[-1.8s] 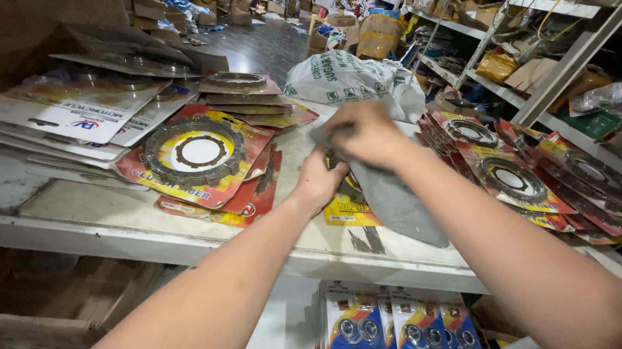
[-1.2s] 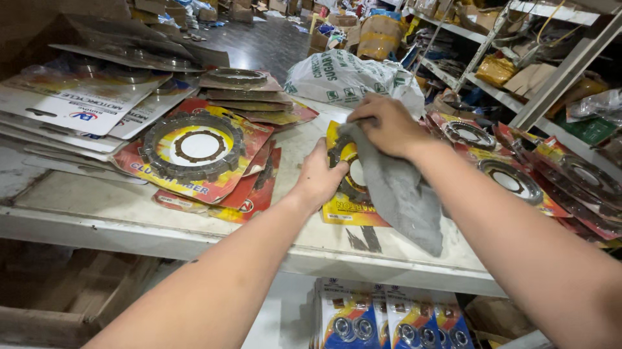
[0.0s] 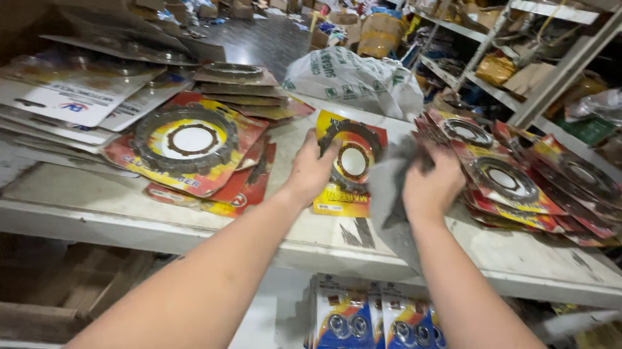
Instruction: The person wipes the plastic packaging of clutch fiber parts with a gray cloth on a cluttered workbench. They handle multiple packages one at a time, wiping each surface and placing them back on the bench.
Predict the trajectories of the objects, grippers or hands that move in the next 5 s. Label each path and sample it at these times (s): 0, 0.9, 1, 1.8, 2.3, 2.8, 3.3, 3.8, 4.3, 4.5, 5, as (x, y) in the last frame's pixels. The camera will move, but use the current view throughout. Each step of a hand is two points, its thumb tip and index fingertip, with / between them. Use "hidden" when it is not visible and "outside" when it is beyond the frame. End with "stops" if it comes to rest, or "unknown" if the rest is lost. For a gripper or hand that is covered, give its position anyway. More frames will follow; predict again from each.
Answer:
gray cloth: (394, 194) (389, 182) (364, 172) (423, 131) (395, 153) (371, 166) (359, 159) (377, 149) (377, 165) (383, 152) (413, 174)
red and yellow clutch fiber package: (352, 163) (338, 159) (338, 157) (356, 157) (363, 157) (353, 152) (343, 153) (353, 154) (356, 158) (345, 157) (363, 147)
left hand: (334, 143)/(323, 131) (316, 136)/(314, 127) (314, 132)/(312, 126) (344, 169)/(341, 141) (348, 170)/(343, 134) (341, 168)/(334, 133) (342, 168)/(335, 134) (350, 171)/(344, 131) (340, 154)/(339, 141) (339, 151)/(338, 137) (340, 146)/(345, 133)
right hand: (420, 158)/(425, 142) (342, 163)/(346, 149) (369, 163)/(377, 151) (353, 133)/(353, 122) (406, 121)/(404, 109) (368, 121)/(359, 110) (353, 125)/(346, 112) (387, 130)/(397, 118) (380, 157)/(388, 139) (339, 152)/(360, 132) (415, 156)/(412, 134)

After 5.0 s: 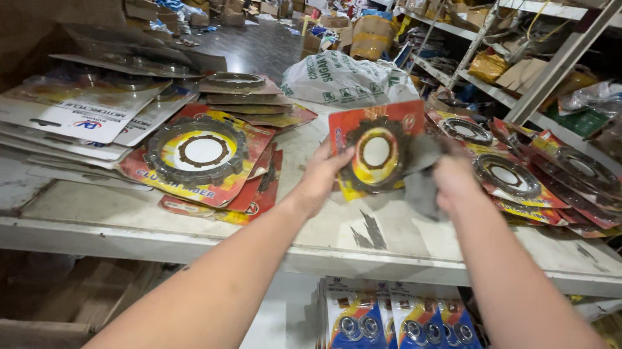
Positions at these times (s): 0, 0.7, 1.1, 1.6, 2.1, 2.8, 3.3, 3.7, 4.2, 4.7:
gray cloth: (424, 174) (403, 126) (441, 169) (377, 123) (375, 133) (390, 147) (379, 151) (387, 154) (368, 156) (377, 169)
red and yellow clutch fiber package: (376, 150) (365, 170) (377, 161) (354, 171) (355, 160) (349, 156) (337, 159) (344, 160) stops
left hand: (354, 149)/(357, 137) (360, 176)/(355, 144) (361, 175)/(354, 147) (357, 168)/(354, 143) (353, 164)/(354, 146) (328, 145)/(335, 141) (320, 148)/(321, 140) (324, 146)/(329, 148) stops
right hand: (425, 158)/(422, 136) (387, 165)/(371, 128) (424, 139)/(426, 110) (361, 160)/(352, 130) (379, 154)/(374, 126) (372, 182)/(362, 159) (365, 182)/(354, 158) (364, 159)/(357, 132) (368, 161)/(354, 137) (367, 169)/(355, 131)

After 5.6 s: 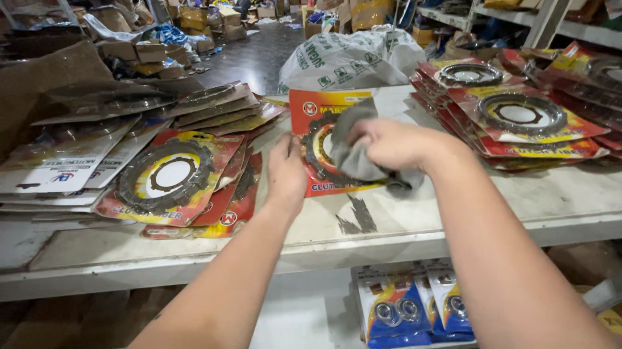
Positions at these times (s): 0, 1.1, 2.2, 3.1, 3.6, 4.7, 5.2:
gray cloth: (362, 147) (346, 123) (381, 154) (389, 149) (432, 148) (381, 172) (363, 166)
red and yellow clutch fiber package: (332, 143) (327, 123) (337, 142) (333, 144) (340, 145) (310, 146) (308, 144)
left hand: (296, 140)/(302, 133) (321, 99)/(352, 100) (351, 169)/(330, 121) (301, 130)/(310, 126) (327, 143)/(324, 127) (288, 128)/(317, 133) (283, 130)/(303, 129)
right hand: (370, 154)/(344, 145) (356, 130)/(334, 110) (356, 102)/(343, 79) (369, 159)/(340, 133) (384, 143)/(370, 119) (345, 140)/(345, 113) (364, 149)/(349, 123)

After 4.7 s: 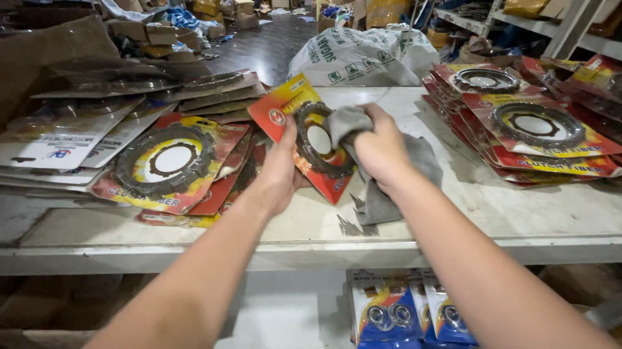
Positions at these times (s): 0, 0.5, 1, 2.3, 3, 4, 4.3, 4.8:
gray cloth: (384, 170) (366, 162) (366, 160) (348, 161) (353, 146) (347, 149) (352, 147) (350, 140)
left hand: (291, 118)/(321, 126) (286, 121)/(306, 121) (288, 122)/(309, 122) (286, 122)/(299, 121) (294, 124)/(310, 125) stops
right hand: (348, 135)/(351, 106) (368, 145)/(354, 117) (356, 138)/(343, 119) (332, 146)/(319, 133) (359, 135)/(344, 121) (349, 150)/(341, 136) (322, 143)/(314, 129) (333, 134)/(320, 112)

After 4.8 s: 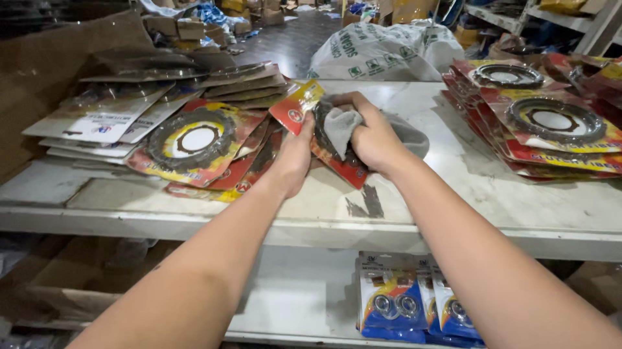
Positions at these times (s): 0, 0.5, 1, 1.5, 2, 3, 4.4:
gray cloth: (360, 131) (371, 130) (363, 131) (359, 134) (359, 131) (406, 112) (344, 113)
red and yellow clutch fiber package: (321, 134) (316, 134) (316, 133) (317, 134) (320, 134) (337, 108) (319, 141)
left hand: (306, 115)/(319, 115) (302, 118)/(312, 117) (299, 116)/(311, 116) (298, 118)/(308, 117) (302, 117)/(312, 116) (297, 85)/(288, 88) (335, 154)/(328, 127)
right hand: (344, 124)/(332, 104) (340, 140)/(323, 115) (337, 120)/(338, 96) (344, 122)/(340, 107) (354, 121)/(347, 105) (378, 104)/(388, 85) (342, 118)/(320, 96)

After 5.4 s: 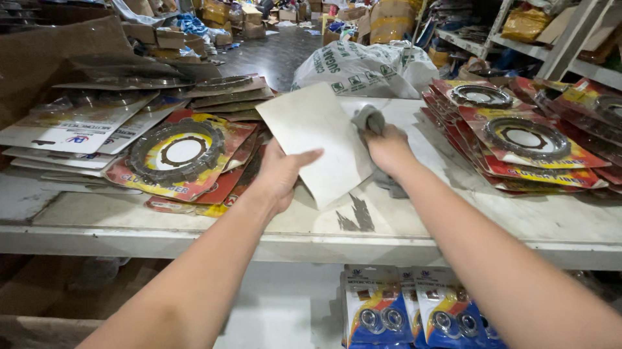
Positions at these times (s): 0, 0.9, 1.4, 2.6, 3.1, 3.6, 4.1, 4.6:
gray cloth: (377, 141) (360, 169) (360, 169) (360, 169) (389, 117) (326, 142) (357, 147) (354, 114)
red and yellow clutch fiber package: (319, 142) (537, 80) (482, 89) (492, 92) stops
red and yellow clutch fiber package: (178, 152) (178, 152) (182, 156) (316, 122) (306, 143) (298, 145) (303, 146) (308, 154)
left hand: (319, 152)/(313, 132) (267, 96)/(266, 84) (203, 119)/(194, 104) (299, 111)/(302, 104) (279, 122)/(288, 118) (278, 123)/(289, 122) (287, 127)/(294, 123) (310, 150)/(299, 121)
right hand: (363, 132)/(363, 123) (561, 98)/(553, 73) (507, 100)/(490, 84) (369, 107)/(338, 111) (411, 116)/(411, 96) (300, 162)/(306, 155) (306, 166)/(309, 152) (299, 117)/(296, 100)

